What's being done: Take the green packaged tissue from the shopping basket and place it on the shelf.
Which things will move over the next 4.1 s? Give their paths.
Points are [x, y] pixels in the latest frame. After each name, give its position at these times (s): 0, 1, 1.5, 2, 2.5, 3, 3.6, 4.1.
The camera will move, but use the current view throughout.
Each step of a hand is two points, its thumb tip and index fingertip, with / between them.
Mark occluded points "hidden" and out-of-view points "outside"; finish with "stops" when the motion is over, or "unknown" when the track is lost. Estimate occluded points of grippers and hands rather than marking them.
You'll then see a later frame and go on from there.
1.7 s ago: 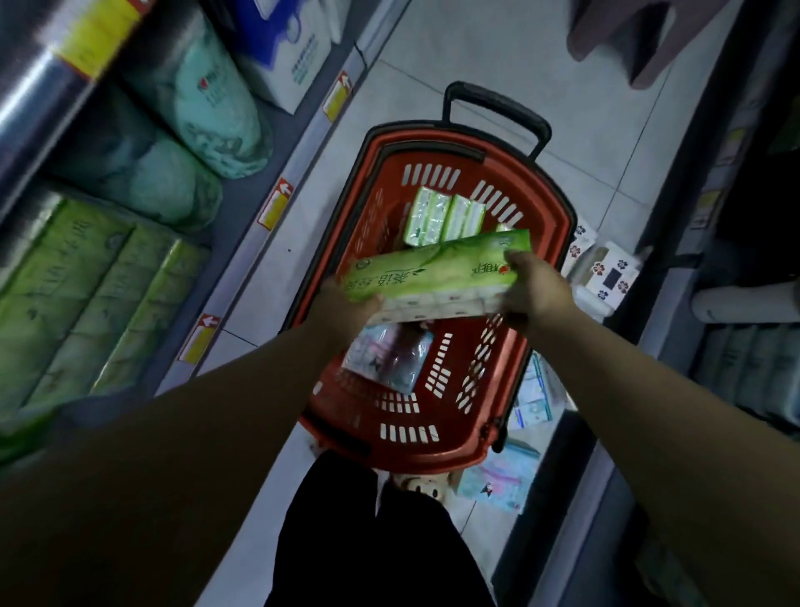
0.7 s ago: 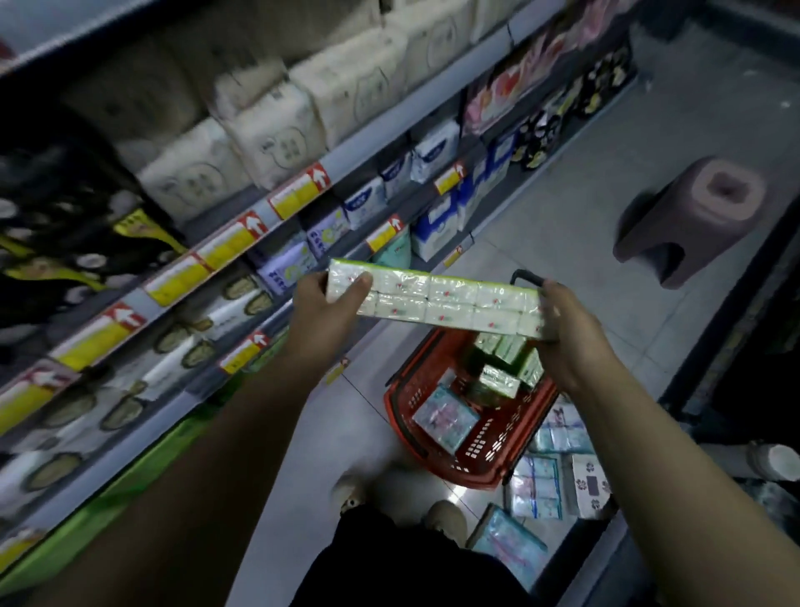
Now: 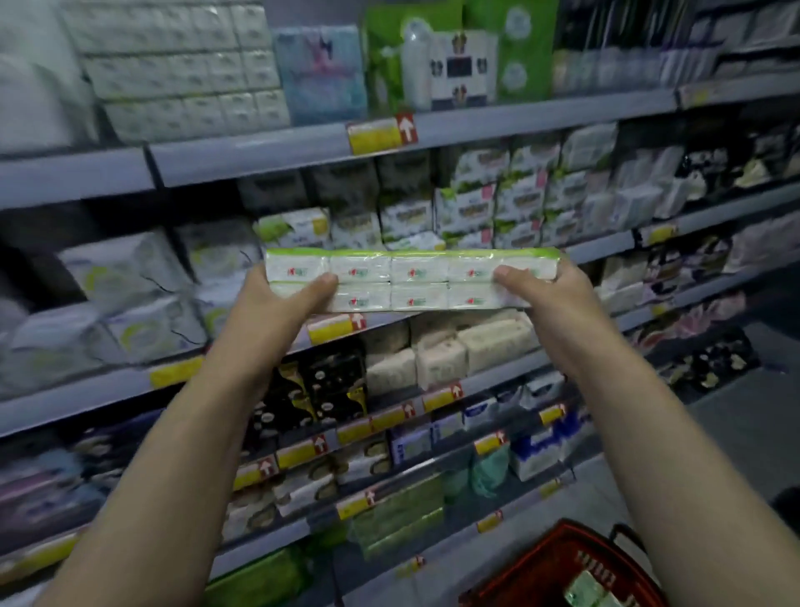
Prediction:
long green tissue pack: [411, 279] [191, 107] stops
left hand: [334, 270]/[308, 261] [143, 127]/[98, 87] [143, 120]/[112, 101] [331, 171]/[311, 109] [509, 385]/[503, 331] [562, 540]/[569, 493] outside outside/[518, 602]
right hand: [485, 258]/[506, 249] [248, 105]/[267, 76] [247, 102]/[271, 81] [339, 165]/[348, 100] [538, 391]/[558, 343] [583, 556]/[608, 524] outside outside

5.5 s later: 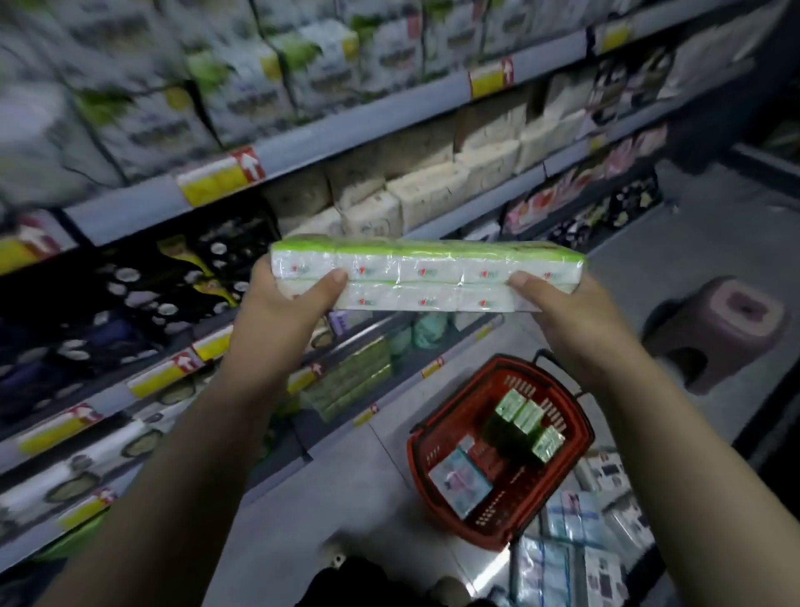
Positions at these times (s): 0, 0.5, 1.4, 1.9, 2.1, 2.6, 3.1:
long green tissue pack: [426, 275] outside hidden outside outside outside hidden
left hand: [346, 267]/[318, 252] outside unknown
right hand: [501, 268]/[511, 253] outside outside outside outside outside outside

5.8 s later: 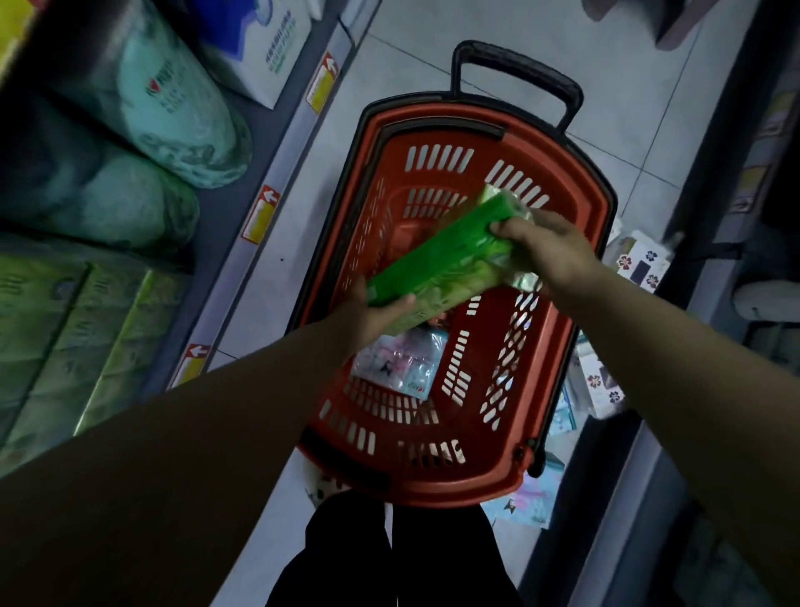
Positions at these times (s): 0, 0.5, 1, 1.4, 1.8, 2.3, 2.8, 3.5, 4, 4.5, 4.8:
long green tissue pack: [448, 263] [458, 291] [420, 323] [365, 539] hidden hidden hidden hidden hidden hidden hidden
left hand: [419, 291]/[381, 276] [376, 307]/[373, 304] [307, 374]/[288, 353] unknown
right hand: [489, 227]/[503, 220] [566, 219]/[528, 260] [555, 311]/[552, 297] unknown

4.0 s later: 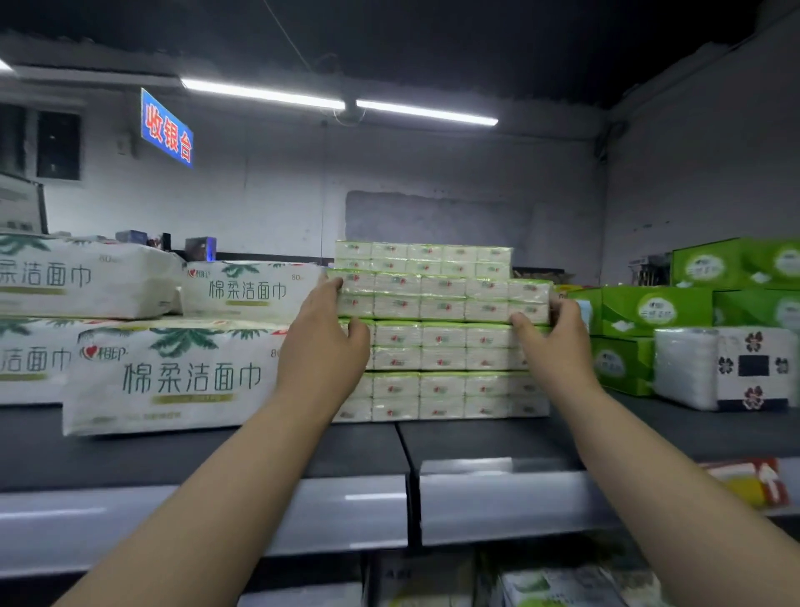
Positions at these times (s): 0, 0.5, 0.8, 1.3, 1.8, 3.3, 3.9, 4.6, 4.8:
left hand: [354, 315]/[338, 267] [665, 503]/[596, 378] outside outside unknown
right hand: [513, 313]/[537, 303] [715, 487]/[726, 382] outside outside unknown

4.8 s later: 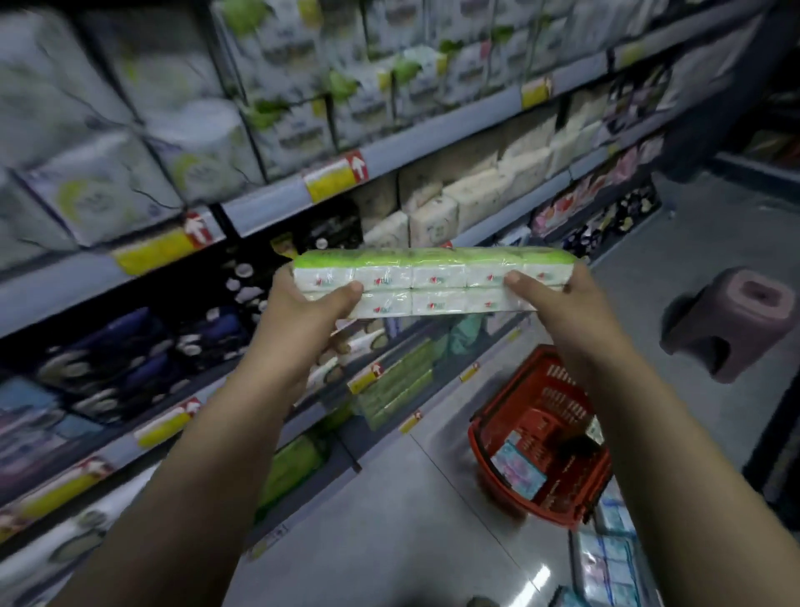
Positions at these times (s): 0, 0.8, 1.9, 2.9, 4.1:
long green tissue pack: [432, 282] outside outside hidden hidden
right hand: [507, 268]/[524, 254] outside outside outside [551, 344]/[572, 322]

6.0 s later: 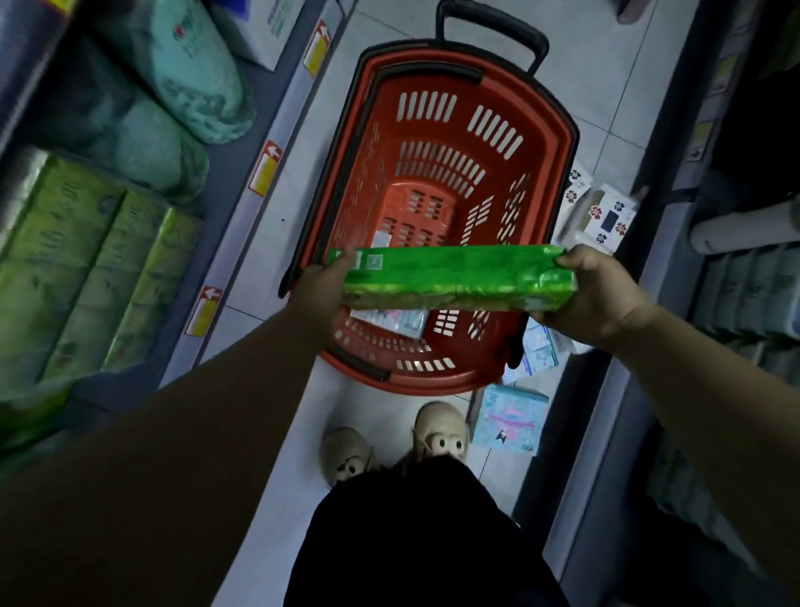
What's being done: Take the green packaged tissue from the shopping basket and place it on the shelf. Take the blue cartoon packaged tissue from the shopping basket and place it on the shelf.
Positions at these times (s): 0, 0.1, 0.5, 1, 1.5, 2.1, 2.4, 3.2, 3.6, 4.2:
long green tissue pack: [452, 278] [452, 286] [438, 303] hidden hidden hidden hidden hidden hidden hidden
right hand: [540, 258]/[518, 260] [549, 267]/[529, 268] [573, 289]/[559, 290] outside unknown

